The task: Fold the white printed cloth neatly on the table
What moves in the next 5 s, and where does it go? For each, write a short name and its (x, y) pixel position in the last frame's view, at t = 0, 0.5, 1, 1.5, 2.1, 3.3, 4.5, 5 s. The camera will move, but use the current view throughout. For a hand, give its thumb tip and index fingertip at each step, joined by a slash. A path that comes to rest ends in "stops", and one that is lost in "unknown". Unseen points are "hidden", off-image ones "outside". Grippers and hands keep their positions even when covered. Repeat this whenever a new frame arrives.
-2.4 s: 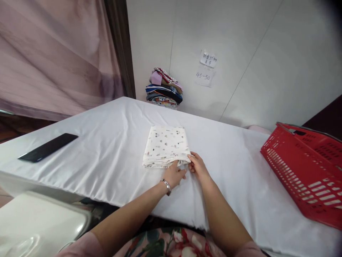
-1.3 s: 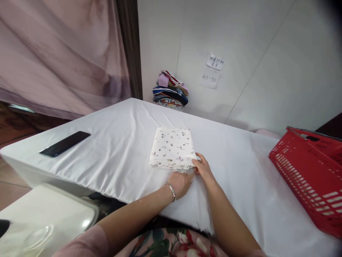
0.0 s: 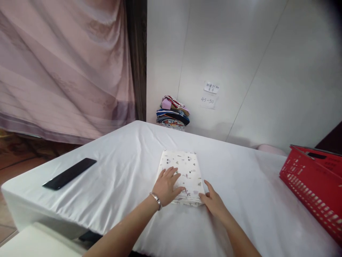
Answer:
white printed cloth: (181, 176) (179, 172) (179, 172) (178, 177) (178, 171) (175, 165) (174, 177) (174, 177)
left hand: (181, 189)/(179, 176) (181, 191)/(179, 177) (180, 191)/(178, 178) (166, 157)/(159, 156) (174, 148)/(177, 146) (156, 177)/(165, 177) (164, 170)/(162, 162) (164, 170)/(162, 162)
right hand: (201, 193)/(204, 181) (188, 178)/(188, 162) (185, 179)/(187, 169) (193, 162)/(199, 156) (193, 155)/(190, 154) (196, 183)/(194, 176) (186, 157)/(188, 155) (185, 157)/(187, 155)

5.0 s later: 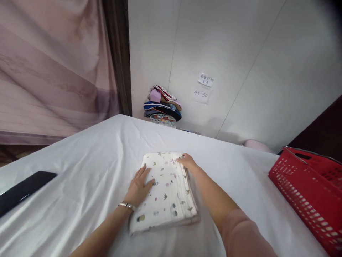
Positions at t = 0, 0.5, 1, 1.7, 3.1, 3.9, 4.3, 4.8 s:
right hand: (177, 160)/(180, 158) (185, 159)/(186, 152) (184, 159)/(186, 152) (188, 177)/(190, 165) (185, 165)/(190, 157) (191, 187)/(196, 172) (198, 197)/(201, 184) (197, 214)/(200, 215)

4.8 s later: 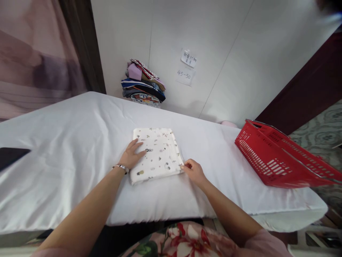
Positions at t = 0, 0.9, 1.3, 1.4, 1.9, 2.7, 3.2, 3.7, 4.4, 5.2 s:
left hand: (145, 151)/(143, 144) (145, 151)/(143, 144) (145, 151)/(143, 144) (145, 151)/(143, 144) (145, 151)/(142, 144) (144, 152)/(142, 144) (145, 153)/(143, 145) (144, 154)/(144, 146) (141, 144)/(139, 140) (141, 129)/(137, 131)
right hand: (183, 167)/(185, 168) (186, 164)/(188, 168) (183, 165)/(184, 164) (182, 165)/(184, 165) (181, 160)/(184, 165) (157, 154)/(158, 140) (159, 146)/(163, 138) (161, 138)/(166, 132) (159, 138)/(163, 132) unknown

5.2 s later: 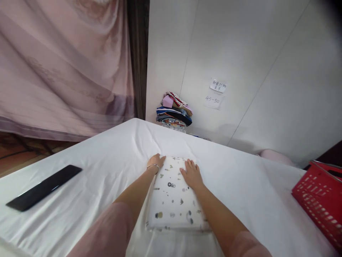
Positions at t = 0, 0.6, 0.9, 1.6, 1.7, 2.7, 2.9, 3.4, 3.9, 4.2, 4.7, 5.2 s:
white printed cloth: (176, 191) (176, 192) (176, 193) (176, 193) (176, 193) (177, 192) (177, 192) (177, 192) (179, 192) (168, 180) (167, 182) (169, 187)
left hand: (165, 156)/(162, 157) (163, 158)/(162, 154) (163, 157)/(163, 157) (174, 158)/(173, 156) (176, 159)/(174, 158) (179, 157)/(176, 160) (179, 155)/(177, 156) (178, 172)/(175, 164) (165, 182)/(159, 173) (157, 165)/(155, 156) (142, 178)/(136, 173) (147, 161)/(143, 157)

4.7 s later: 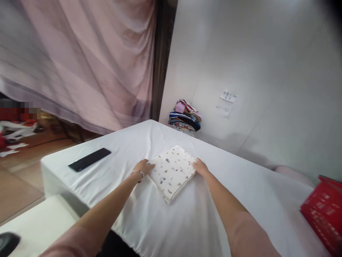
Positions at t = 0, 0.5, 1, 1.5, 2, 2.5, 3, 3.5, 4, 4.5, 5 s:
white printed cloth: (173, 172) (174, 177) (174, 179) (169, 185) (170, 180) stops
left hand: (153, 166)/(149, 162) (158, 154)/(155, 150) (153, 178)/(150, 171) (135, 177)/(139, 176) (136, 183)/(139, 178) (136, 184)/(139, 179) (135, 183)/(137, 183) (137, 181)/(140, 179) (136, 182)/(139, 180) (135, 185)/(142, 177) (140, 182)/(142, 183)
right hand: (194, 163)/(196, 158) (199, 192)/(203, 181) (195, 187)/(200, 175) (187, 194)/(187, 186) (140, 189)/(139, 176) (143, 183)/(139, 179) (141, 182)/(139, 180) (141, 182)/(139, 179) (148, 187)/(145, 188) (149, 183)/(147, 186) (150, 182)/(147, 186)

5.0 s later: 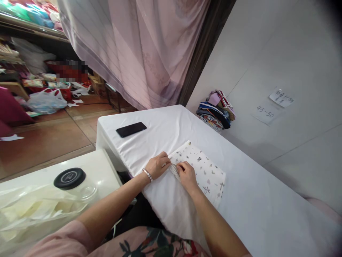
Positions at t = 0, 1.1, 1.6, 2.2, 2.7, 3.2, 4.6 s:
left hand: (170, 163)/(171, 164) (170, 160)/(170, 162) (167, 162)/(169, 161) (168, 162)/(169, 159) (166, 161)/(168, 160) (164, 161)/(166, 160) (192, 188)/(196, 186)
right hand: (179, 166)/(176, 168) (177, 167)/(175, 166) (174, 167)/(172, 164) (172, 162)/(169, 161) (171, 165)/(169, 160) (172, 167)/(169, 163) (226, 211)/(220, 204)

